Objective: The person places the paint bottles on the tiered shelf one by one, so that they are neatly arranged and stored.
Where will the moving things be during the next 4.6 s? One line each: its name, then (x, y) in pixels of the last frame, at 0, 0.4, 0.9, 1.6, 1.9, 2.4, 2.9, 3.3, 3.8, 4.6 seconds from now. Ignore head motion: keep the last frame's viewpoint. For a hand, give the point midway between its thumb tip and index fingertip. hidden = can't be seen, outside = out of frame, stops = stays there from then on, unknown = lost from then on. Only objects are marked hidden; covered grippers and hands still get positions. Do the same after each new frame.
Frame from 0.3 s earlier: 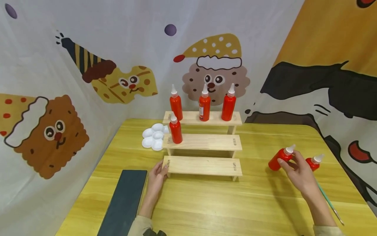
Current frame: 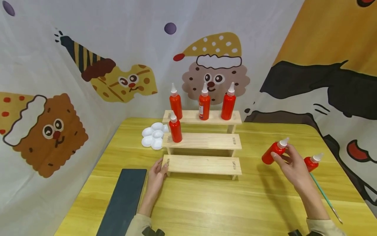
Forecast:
red paint bottle with white nozzle: (274, 152) (260, 143) (244, 134) (215, 128) (205, 128) (201, 130) stops
right hand: (277, 149) (262, 139) (243, 130) (213, 124) (203, 124) (202, 126) (226, 122) (250, 120) (289, 119) (323, 142)

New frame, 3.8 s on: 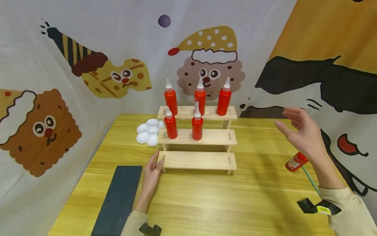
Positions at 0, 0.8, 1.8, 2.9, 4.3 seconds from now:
red paint bottle with white nozzle: (299, 160) (299, 160) (299, 160) (287, 144) (238, 124)
right hand: (284, 115) (316, 138) (305, 158) (292, 141) (240, 119)

